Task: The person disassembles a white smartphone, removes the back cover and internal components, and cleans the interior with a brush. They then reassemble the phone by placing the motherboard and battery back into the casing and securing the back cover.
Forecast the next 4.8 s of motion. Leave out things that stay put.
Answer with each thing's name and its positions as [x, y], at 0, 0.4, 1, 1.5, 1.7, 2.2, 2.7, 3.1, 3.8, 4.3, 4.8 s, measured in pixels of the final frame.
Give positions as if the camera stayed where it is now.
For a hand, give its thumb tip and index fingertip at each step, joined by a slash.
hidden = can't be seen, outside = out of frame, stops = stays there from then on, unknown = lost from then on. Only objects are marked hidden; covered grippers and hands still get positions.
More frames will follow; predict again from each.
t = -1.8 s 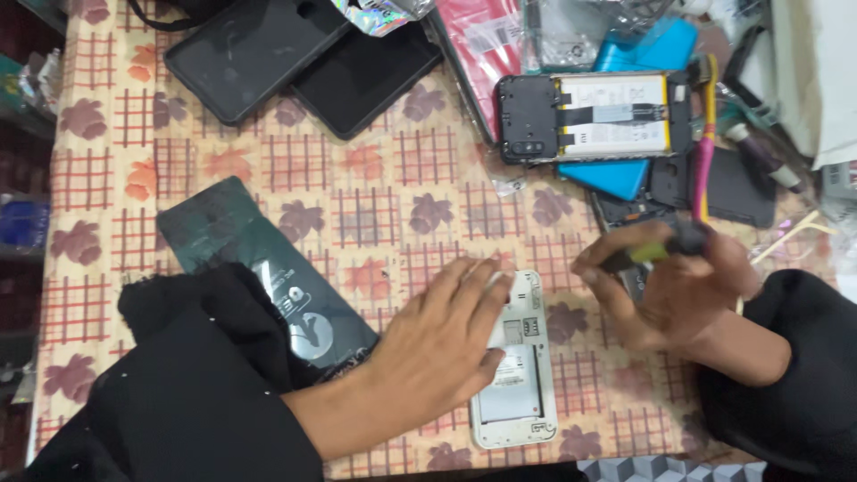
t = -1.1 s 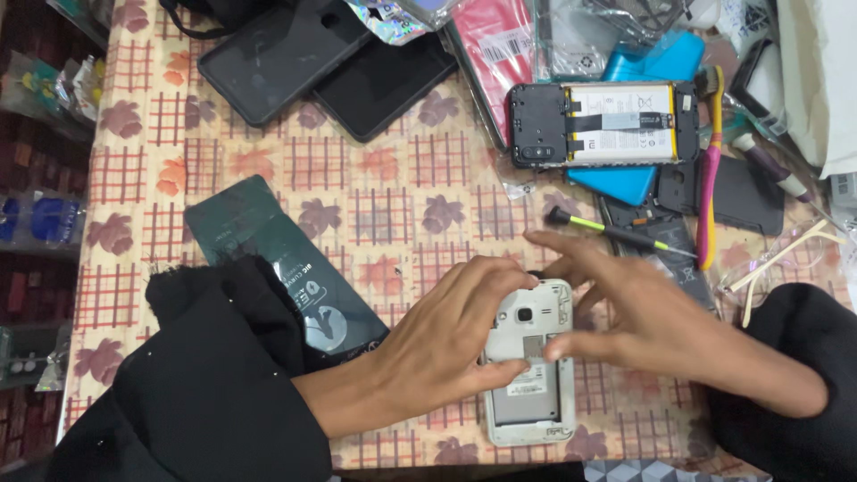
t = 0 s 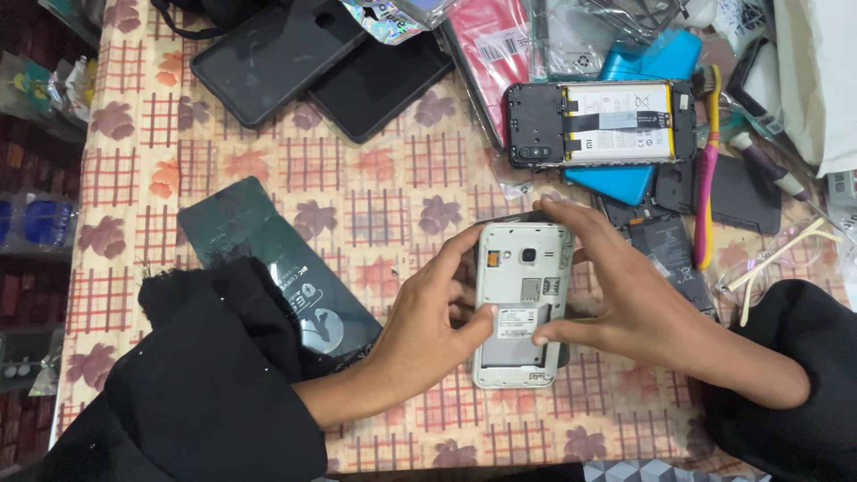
green and black screwdriver: hidden hidden hidden hidden hidden hidden [603, 314] [654, 235] [712, 372] [620, 311] [618, 316]
white phone housing frame: [522, 305] [525, 303] [524, 311] [527, 367] [525, 374] [524, 373] [521, 350] [517, 350] [522, 350] [521, 346] [519, 338]
left hand: [493, 311]/[486, 224] [501, 315]/[483, 231] [506, 330]/[478, 241] [508, 370]/[525, 276] [505, 371]/[524, 285] [507, 371]/[523, 272] [504, 350]/[515, 239] [497, 344]/[510, 244] [497, 335]/[514, 251] [495, 335]/[508, 250] [498, 325]/[504, 242]
right hand: [536, 337]/[544, 204] [550, 306]/[552, 202] [529, 323]/[536, 216] [572, 330]/[530, 308] [567, 334]/[529, 304] [559, 344]/[534, 324] [615, 322]/[604, 285] [661, 258]/[648, 220] [682, 363]/[619, 337] [591, 316]/[586, 293] [598, 310]/[577, 298]

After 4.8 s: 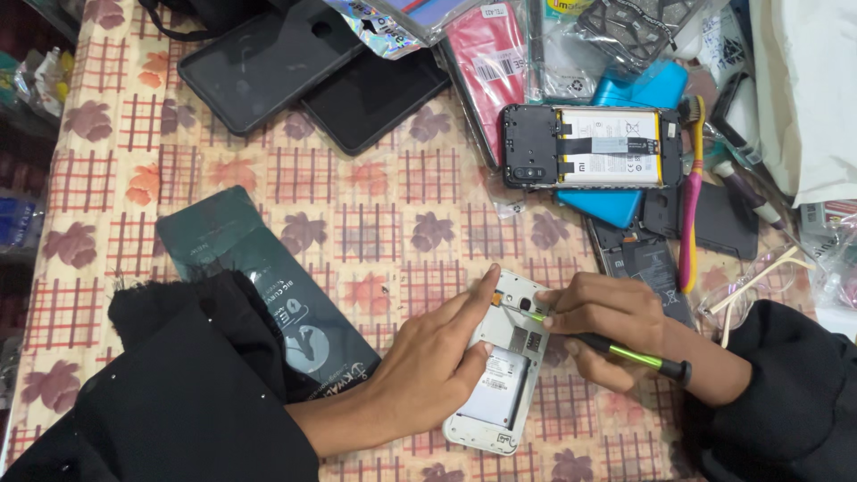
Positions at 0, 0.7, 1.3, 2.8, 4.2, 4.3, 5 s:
green and black screwdriver: [596, 341] [576, 363] [574, 294] [652, 267] [635, 256] [628, 264] [599, 295]
white phone housing frame: [499, 361] [500, 359] [503, 349] [563, 321] [553, 296] [546, 302] [526, 342]
copper-backed phone display panel: hidden hidden hidden [499, 348] [392, 145] [394, 153] [402, 171]
left hand: [479, 348]/[487, 265] [482, 352]/[479, 256] [493, 342]/[488, 254] [477, 327]/[488, 272] [378, 190]/[341, 100] [383, 190]/[334, 88] [490, 299]/[491, 252]
right hand: [577, 335]/[557, 323] [562, 345]/[541, 332] [522, 341]/[562, 268] [577, 308]/[641, 260] [574, 286]/[619, 224] [566, 294]/[608, 232] [546, 336]/[577, 274]

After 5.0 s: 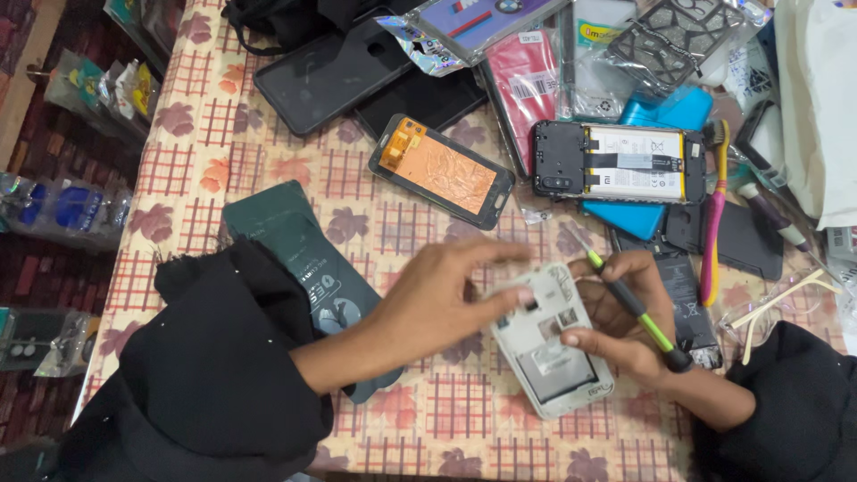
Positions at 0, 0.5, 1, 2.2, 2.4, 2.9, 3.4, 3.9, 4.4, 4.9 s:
green and black screwdriver: [625, 297] [608, 323] [597, 331] [642, 393] [634, 407] [562, 416] [562, 412] [560, 415] [565, 418] [567, 420]
white phone housing frame: [552, 340] [545, 354] [542, 363] [506, 413] [506, 414] [506, 414] [508, 414] stops
left hand: [520, 290]/[522, 248] [518, 307]/[526, 291] [518, 315]/[527, 296] [522, 351]/[519, 338] [522, 352]/[520, 340] [521, 354]/[518, 339] stops
right hand: [571, 335]/[605, 276] [565, 353]/[575, 306] [560, 360]/[565, 306] [579, 399]/[576, 356] [563, 397]/[568, 365] [562, 410]/[549, 383] [555, 405]/[547, 387] [559, 405]/[548, 389] [558, 404]/[551, 387] [557, 410]/[554, 394]

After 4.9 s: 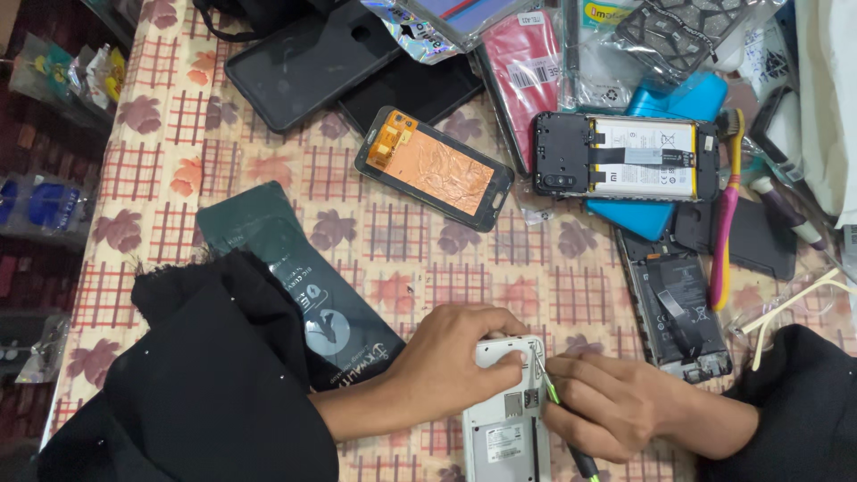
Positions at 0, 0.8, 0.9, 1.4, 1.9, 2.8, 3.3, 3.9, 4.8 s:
green and black screwdriver: [565, 423] [568, 431] [568, 434] [569, 433] [588, 431] [581, 426] [577, 422] [573, 422] [640, 428]
white phone housing frame: [508, 423] [501, 430] [495, 434] [472, 439] [470, 439] [469, 436] [469, 434] [470, 437] [539, 409]
left hand: [516, 363]/[518, 341] [522, 358]/[522, 343] [522, 362]/[524, 350] [509, 371]/[516, 357] [495, 375]/[497, 363] [459, 377]/[475, 354] [453, 379]/[485, 353] [393, 279]/[396, 282] [489, 277]/[474, 260]
right hand: [555, 412]/[551, 398] [553, 425]/[544, 401] [554, 425]/[542, 406] [546, 414]/[539, 398] [556, 407]/[558, 389] [554, 411]/[548, 386] [548, 399]/[547, 388] [553, 405]/[542, 386] [595, 461]/[610, 470]

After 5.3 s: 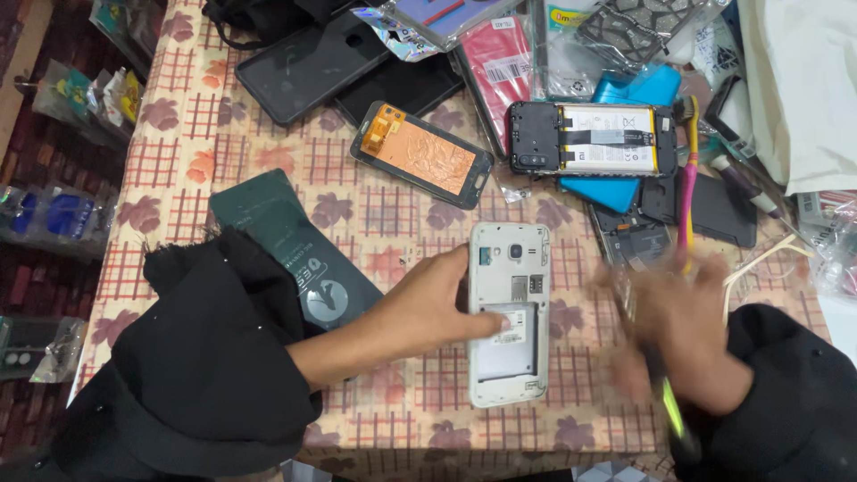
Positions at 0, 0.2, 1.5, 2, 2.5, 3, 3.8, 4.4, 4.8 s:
green and black screwdriver: [652, 364] [608, 239] hidden [576, 302] stops
white phone housing frame: [509, 315] [509, 323] [524, 303] [524, 290] [534, 292] [520, 311] [525, 338] [540, 333] [540, 336]
phone chassis with blue motherboard: hidden hidden hidden hidden hidden hidden [506, 354] [523, 349] [530, 350]
left hand: [502, 322]/[500, 278] [497, 334]/[497, 280] [508, 311]/[501, 259] [509, 299]/[487, 264] [507, 310]/[477, 205] [491, 322]/[509, 245] [507, 313]/[536, 257] [531, 356]/[551, 313] [523, 359]/[545, 288]
right hand: [579, 292]/[595, 284] [611, 225]/[604, 202] [523, 319]/[569, 265] [523, 307]/[564, 232] [550, 296]/[590, 209] [537, 310]/[563, 222] [543, 331]/[562, 245] [556, 322]/[555, 237] [558, 327]/[544, 253]

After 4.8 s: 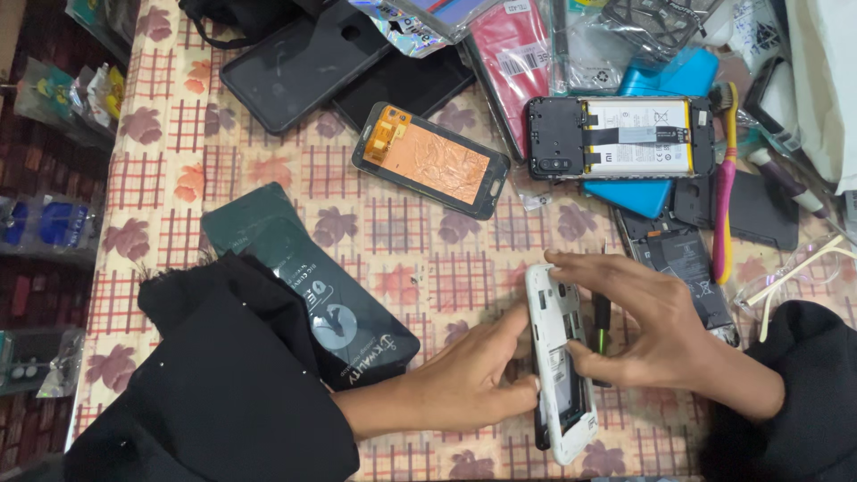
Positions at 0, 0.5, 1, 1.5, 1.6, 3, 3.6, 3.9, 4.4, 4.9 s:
white phone housing frame: [560, 361] [555, 354] [559, 324] [564, 344] [559, 350] [647, 194] [616, 233] stops
phone chassis with blue motherboard: [549, 375] [546, 366] [550, 338] [556, 350] [548, 358] [548, 365] [524, 318] stops
left hand: [542, 386]/[564, 306] [535, 370]/[541, 284] [522, 356]/[531, 264] [533, 368]/[534, 268] [534, 375]/[515, 271] [536, 355]/[546, 305] [515, 327]/[491, 281] [517, 326]/[489, 244] [517, 327]/[495, 250] [519, 326]/[495, 257]
right hand: [577, 346]/[561, 268] [571, 343]/[558, 279] [534, 406]/[571, 389] [553, 410]/[587, 400] [553, 425]/[592, 410] [680, 174]/[707, 152] [574, 361]/[579, 349] [523, 410]/[538, 367] [531, 407]/[537, 372] [521, 395]/[534, 373]

